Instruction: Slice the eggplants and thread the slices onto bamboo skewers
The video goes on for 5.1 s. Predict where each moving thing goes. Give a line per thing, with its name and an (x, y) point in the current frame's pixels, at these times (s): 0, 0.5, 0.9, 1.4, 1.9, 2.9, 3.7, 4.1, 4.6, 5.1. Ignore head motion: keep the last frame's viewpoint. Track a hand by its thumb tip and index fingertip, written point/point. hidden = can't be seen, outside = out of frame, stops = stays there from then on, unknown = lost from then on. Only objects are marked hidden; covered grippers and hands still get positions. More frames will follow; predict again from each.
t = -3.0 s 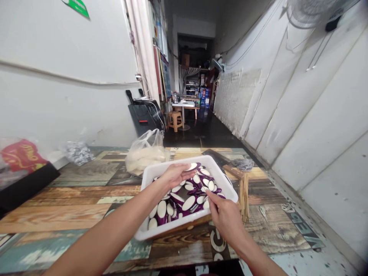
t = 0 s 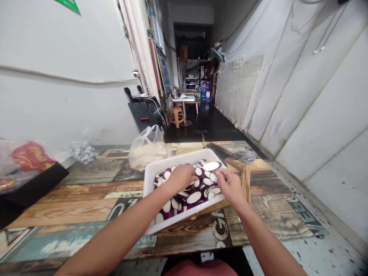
bamboo skewer: (217, 173) (215, 175) (216, 175) (213, 189) stops
long oval eggplant slice: (211, 166) (209, 169) (209, 169) (211, 191) stops
oval eggplant slice: hidden (195, 180) (195, 179) (190, 158) (189, 159) (191, 156) (193, 156) stops
left hand: (199, 184)/(193, 182) (197, 182)/(194, 184) (198, 177)/(194, 177) (190, 159)/(190, 157) (191, 158)/(189, 152) (188, 157)/(188, 155) (189, 157)/(190, 156) (189, 156)/(190, 156) (190, 157)/(191, 156) (192, 159)/(193, 157)
right hand: (217, 172)/(213, 175) (216, 174)/(212, 178) (215, 174)/(213, 178) (220, 194)/(218, 202) (221, 195)/(218, 202) (220, 197)/(216, 202) (221, 198)/(216, 203) (221, 197)/(220, 206) stops

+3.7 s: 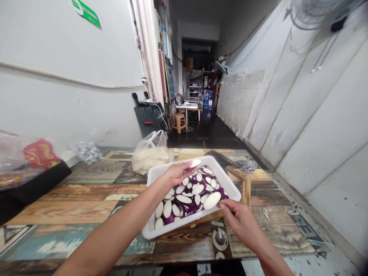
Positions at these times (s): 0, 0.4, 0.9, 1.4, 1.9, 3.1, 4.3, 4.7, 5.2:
bamboo skewer: (214, 199) (215, 199) (215, 199) (215, 199) (214, 197) (221, 188) (219, 200) stops
long oval eggplant slice: (212, 200) (213, 201) (214, 201) (213, 201) (211, 199) (216, 183) (217, 201) stops
oval eggplant slice: (195, 163) (195, 163) (195, 163) (197, 164) (198, 164) (217, 172) (216, 188) stops
oval eggplant slice: hidden hidden hidden hidden hidden (200, 191) (195, 167) stops
left hand: (192, 163)/(192, 162) (192, 162)/(193, 162) (192, 163)/(193, 162) (194, 165)/(195, 163) (196, 166)/(197, 165) (201, 197)/(200, 189) (195, 168)/(195, 166) stops
right hand: (222, 205)/(217, 211) (222, 205)/(220, 214) (223, 204)/(220, 213) (222, 205)/(220, 213) (220, 203)/(219, 213) (224, 188)/(220, 193) (225, 205)/(226, 216) stops

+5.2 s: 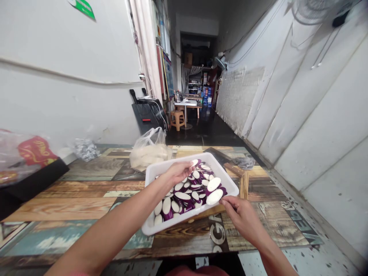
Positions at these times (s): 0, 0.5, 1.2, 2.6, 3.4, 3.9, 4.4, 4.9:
bamboo skewer: (217, 196) (216, 196) (214, 191) (228, 188) (219, 191) stops
long oval eggplant slice: (214, 197) (214, 197) (208, 188) (223, 185) (216, 192) stops
oval eggplant slice: (214, 185) (213, 185) (210, 177) (224, 175) (216, 180) stops
oval eggplant slice: (194, 163) (196, 165) (202, 171) (215, 170) (207, 176) stops
left hand: (193, 164)/(194, 163) (195, 166)/(195, 165) (202, 170)/(203, 169) (201, 163)/(201, 159) (201, 166)/(200, 161) (199, 162)/(199, 160) stops
right hand: (224, 201)/(223, 212) (223, 202)/(223, 213) (216, 193)/(213, 200) (231, 191)/(225, 193) (224, 197)/(220, 202) (224, 198)/(221, 206) stops

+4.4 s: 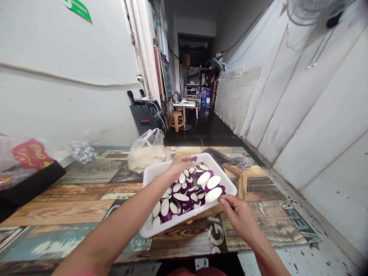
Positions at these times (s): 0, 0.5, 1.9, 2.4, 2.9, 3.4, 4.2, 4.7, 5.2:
bamboo skewer: (216, 193) (217, 194) (216, 194) (216, 193) (215, 188) (193, 178) hidden hidden hidden
bamboo skewer: hidden hidden hidden hidden hidden hidden (244, 192) (247, 197) (249, 199)
long oval eggplant slice: (213, 195) (214, 195) (214, 195) (213, 194) (211, 186) (193, 182) (184, 180) stops
oval eggplant slice: (213, 182) (214, 183) (213, 183) (213, 181) (212, 176) (188, 173) (177, 177) stops
oval eggplant slice: (204, 179) (204, 179) (204, 179) (203, 177) (203, 171) (179, 175) (170, 183) stops
small eggplant slice: (193, 159) (198, 160) (200, 159) (201, 160) (204, 161) (175, 167) (162, 178) stops
left hand: (196, 164)/(194, 159) (195, 162)/(194, 160) (197, 162)/(196, 161) (199, 164)/(198, 163) (201, 162)/(202, 163) (172, 152)/(172, 149) (212, 199)/(211, 195) (214, 186)/(214, 189) (208, 184)/(207, 183)
right hand: (222, 200)/(219, 207) (222, 200)/(219, 208) (222, 199)/(220, 209) (221, 198)/(219, 208) (219, 192)/(214, 195) (201, 180)/(202, 185) (244, 187)/(250, 195) (247, 196)/(248, 200) (250, 206)/(248, 205)

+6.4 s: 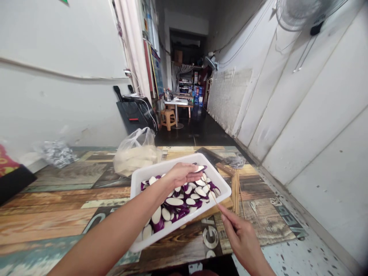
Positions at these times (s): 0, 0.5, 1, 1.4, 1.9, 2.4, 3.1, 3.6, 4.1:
bamboo skewer: (214, 199) (215, 200) (217, 197) (221, 192) (228, 189) (220, 204) (218, 203) stops
narrow eggplant slice: (200, 169) (201, 170) (202, 170) (216, 184) (225, 183) (217, 201) stops
oval eggplant slice: hidden hidden hidden hidden (200, 194) (202, 172) (201, 167) stops
left hand: (201, 167)/(199, 169) (202, 170)/(201, 169) (203, 171)/(203, 170) (218, 181)/(217, 182) (200, 196)/(199, 194) (204, 173)/(203, 172) (200, 168)/(201, 166) stops
right hand: (223, 217)/(216, 202) (223, 217)/(217, 203) (223, 211)/(216, 201) (222, 195)/(216, 194) (231, 195)/(226, 193) (225, 213)/(220, 212) (223, 213)/(217, 212) (223, 213)/(216, 210) (222, 213)/(216, 209)

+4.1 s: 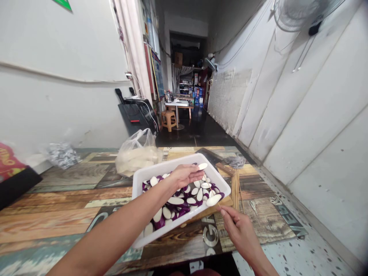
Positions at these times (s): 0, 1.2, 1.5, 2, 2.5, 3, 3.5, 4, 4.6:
bamboo skewer: (217, 201) (227, 192) (229, 190) (220, 201) stops
narrow eggplant slice: (214, 200) (223, 187) (225, 184) (217, 198) (215, 199) stops
oval eggplant slice: (202, 166) (222, 173) (228, 175) (217, 187) (215, 188) stops
pointed eggplant slice: hidden hidden (204, 186) (199, 169) (197, 171) (201, 169) (202, 169) (202, 167) (202, 166)
left hand: (201, 168)/(201, 167) (202, 181)/(203, 180) (205, 190)/(208, 186) (201, 170)/(200, 169) (202, 169)/(203, 167) (201, 168)/(199, 168) stops

